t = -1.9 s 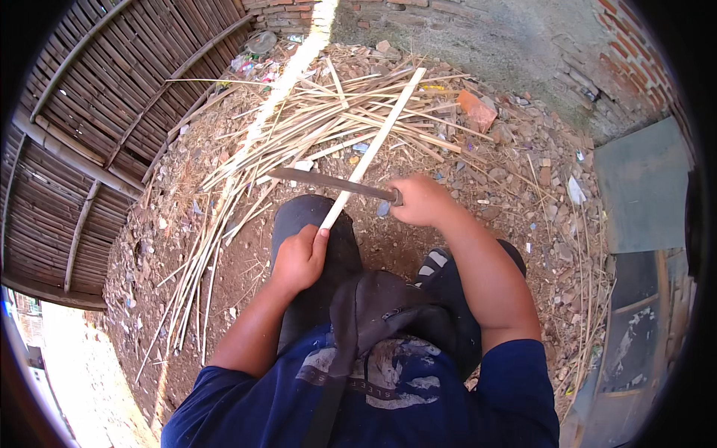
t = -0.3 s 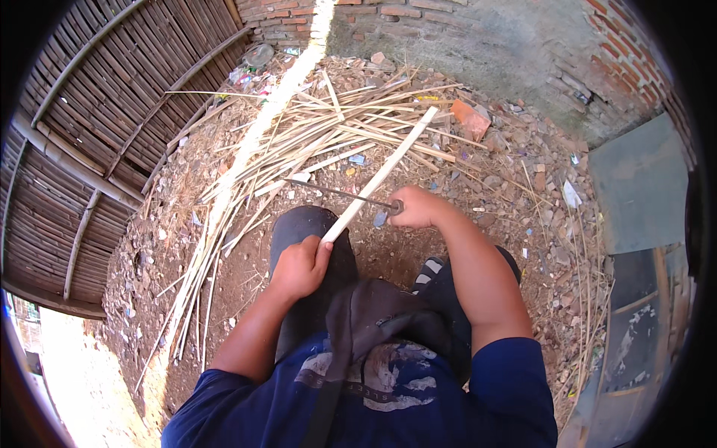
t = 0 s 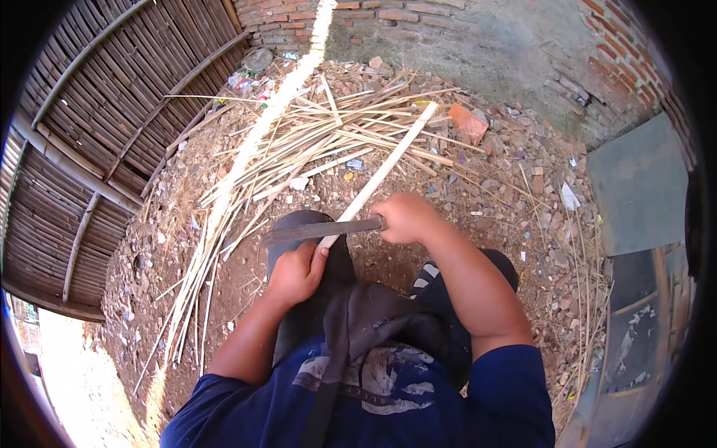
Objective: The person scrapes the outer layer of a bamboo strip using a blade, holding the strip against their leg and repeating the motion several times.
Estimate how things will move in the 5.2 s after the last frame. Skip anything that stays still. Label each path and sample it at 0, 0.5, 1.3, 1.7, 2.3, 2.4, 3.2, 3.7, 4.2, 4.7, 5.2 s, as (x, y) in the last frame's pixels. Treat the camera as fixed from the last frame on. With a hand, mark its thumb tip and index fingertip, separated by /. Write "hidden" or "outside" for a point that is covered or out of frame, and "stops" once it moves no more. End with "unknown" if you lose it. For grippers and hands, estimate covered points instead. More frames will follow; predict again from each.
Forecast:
dark steel machete: (333, 228) (339, 219) (331, 223) (361, 177) (340, 215) (335, 234) (381, 157) (356, 190) (378, 164) (392, 147) (404, 142)
right hand: (389, 225)/(385, 212) (392, 225)/(390, 214) (386, 225)/(384, 211) (403, 208)/(403, 193) (396, 228)/(390, 210) (393, 234)/(388, 217) (411, 197)/(414, 186) (400, 219)/(402, 205) (412, 200)/(411, 183) (418, 190)/(422, 174) (421, 188)/(428, 172)

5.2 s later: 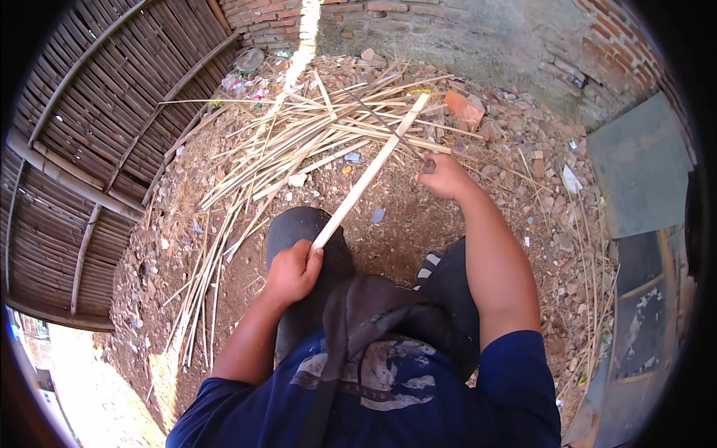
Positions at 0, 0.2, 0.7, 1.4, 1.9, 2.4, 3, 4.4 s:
dark steel machete: (394, 133) (344, 197) (343, 206) (378, 145) (361, 159) (363, 151) (340, 193) (354, 161)
right hand: (415, 178)/(422, 162) (399, 204)/(402, 191) (404, 204)/(399, 191) (416, 180)/(415, 167) (408, 192)/(403, 179) (402, 194)/(399, 179) (400, 200)/(398, 185) (397, 195)/(405, 179)

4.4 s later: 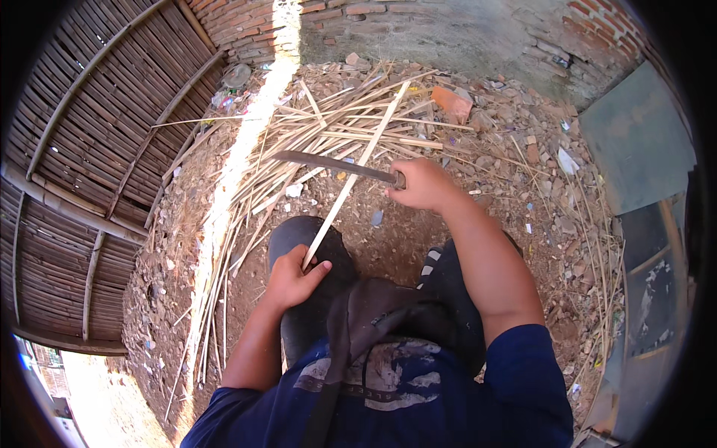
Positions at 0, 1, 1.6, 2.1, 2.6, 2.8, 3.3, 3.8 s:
long pale bamboo strip: (351, 183) (351, 191) (347, 189) (345, 186) (347, 186) (345, 190) (343, 190) (318, 205)
dark steel machete: (346, 167) (331, 220) (342, 176) (335, 193) (317, 223) (351, 179) (350, 168) (348, 156)
left hand: (328, 264)/(309, 268) (328, 267)/(309, 268) (328, 269)/(308, 267) (323, 263)/(308, 264) (324, 263)/(308, 264) (326, 260)/(309, 261) (327, 262)/(309, 263) (300, 278)/(285, 286)
right hand: (392, 196)/(398, 179) (383, 220)/(378, 202) (386, 215)/(387, 202) (386, 217)/(381, 200) (382, 214)/(373, 201) (399, 196)/(391, 185) (399, 195)/(394, 185) (393, 188)/(398, 172)

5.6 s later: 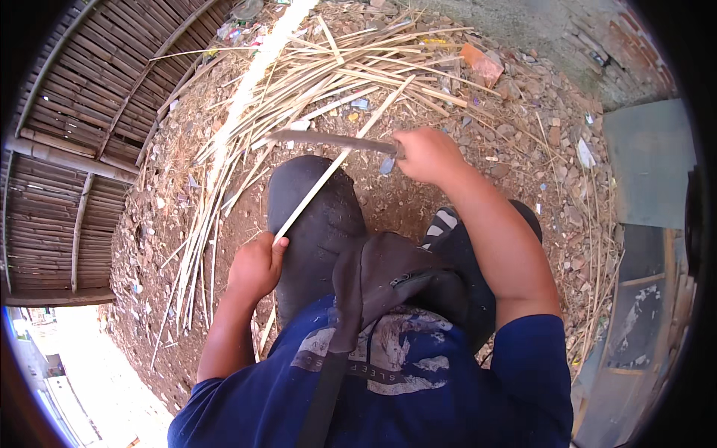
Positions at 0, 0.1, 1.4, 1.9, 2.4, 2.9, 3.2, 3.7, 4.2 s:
dark steel machete: (342, 141) (336, 159) (378, 103) (425, 89) (471, 74) (508, 58) (525, 50) (571, 80) (555, 61)
left hand: (286, 237)/(272, 247) (285, 240)/(271, 250) (284, 241)/(270, 247) (286, 236)/(272, 243) (280, 242)/(269, 247) (278, 246)/(266, 251) (274, 253)/(258, 255) (275, 258)/(273, 270) (273, 254)/(270, 260)
right hand: (411, 157)/(411, 147) (400, 167)/(400, 156) (426, 153)/(423, 138) (458, 133)/(459, 120) (468, 117)/(472, 111) (481, 99)/(486, 107) (491, 89)/(495, 96) (523, 91)/(524, 99) (509, 87)/(511, 92)

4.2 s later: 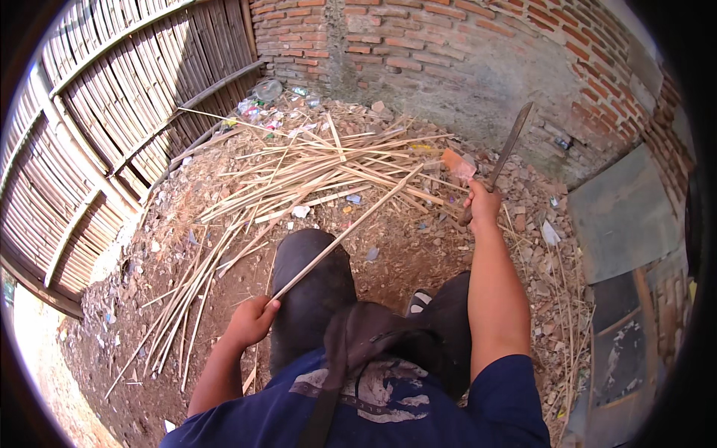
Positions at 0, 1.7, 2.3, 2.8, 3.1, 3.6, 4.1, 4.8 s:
long pale bamboo strip: (337, 241) (315, 225) (323, 233) (327, 222) (320, 230) (322, 228) (322, 225) (316, 238)
dark steel machete: (506, 152) (313, 232) (323, 219) (320, 222) (342, 193) (337, 206) (356, 176) (350, 204)
left hand: (278, 303)/(271, 311) (272, 285)/(261, 297) (275, 284)/(266, 294) (279, 275)/(270, 287) (279, 283)/(266, 293) (278, 278)/(267, 291) (273, 283)/(263, 295) (266, 295)/(258, 312)
right hand: (471, 178)/(473, 182) (359, 248)/(360, 239) (368, 239)/(368, 233) (368, 233)/(363, 226) (374, 226)/(373, 222) (376, 232)/(375, 227) (391, 213)/(390, 204) (392, 227)/(391, 222)

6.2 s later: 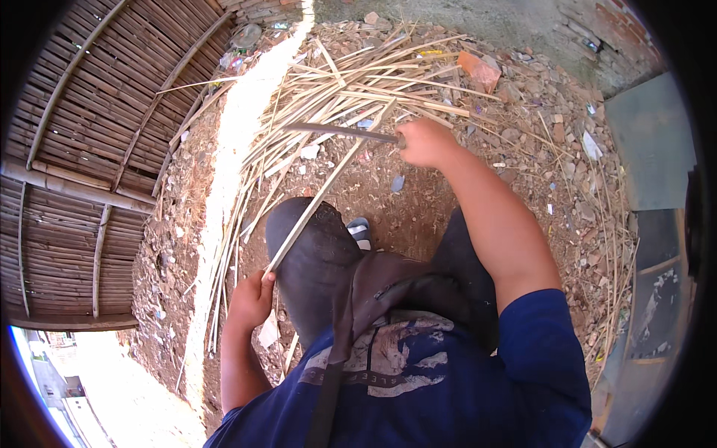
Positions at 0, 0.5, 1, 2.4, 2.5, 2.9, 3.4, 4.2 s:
dark steel machete: (347, 131) (337, 156) (381, 106) (333, 156) (336, 184) (336, 159) (380, 106) (321, 171)
right hand: (410, 151)/(407, 143) (405, 161)/(400, 150) (416, 144)/(415, 135) (400, 162)/(392, 150) (402, 164)/(393, 152) (404, 161)/(396, 150) (428, 136)/(427, 124) (384, 167)/(379, 152)

